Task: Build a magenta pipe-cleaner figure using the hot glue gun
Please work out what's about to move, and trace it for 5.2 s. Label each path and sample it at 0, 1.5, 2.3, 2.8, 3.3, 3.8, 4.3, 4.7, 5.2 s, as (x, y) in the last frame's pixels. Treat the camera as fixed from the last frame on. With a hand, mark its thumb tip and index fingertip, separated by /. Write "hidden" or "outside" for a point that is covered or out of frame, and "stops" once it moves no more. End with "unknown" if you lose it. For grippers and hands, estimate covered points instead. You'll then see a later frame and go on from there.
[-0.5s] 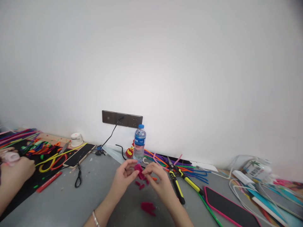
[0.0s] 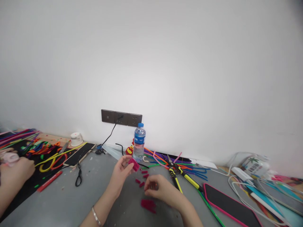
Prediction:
magenta pipe cleaner: (134, 165) (141, 171) (141, 171) (152, 175) (144, 177) (142, 175) (140, 176) (144, 166) (143, 165)
folded magenta pipe-cleaner bundle: (148, 205) (143, 178) (142, 179) (141, 198) (140, 204) stops
left hand: (134, 162)/(132, 158) (143, 173)/(139, 166) (143, 175)/(139, 167) (141, 199)/(143, 187) (142, 187)/(141, 184) (144, 179)/(141, 176) (139, 168)/(136, 169) (145, 177)/(142, 175) (137, 165)/(136, 168)
right hand: (148, 192)/(146, 192) (144, 170)/(146, 174) (143, 173)/(145, 175) (150, 168)/(151, 167) (143, 172)/(145, 171) (142, 170)/(145, 171) (138, 186)/(140, 182) (141, 170)/(145, 176) (151, 161)/(148, 164)

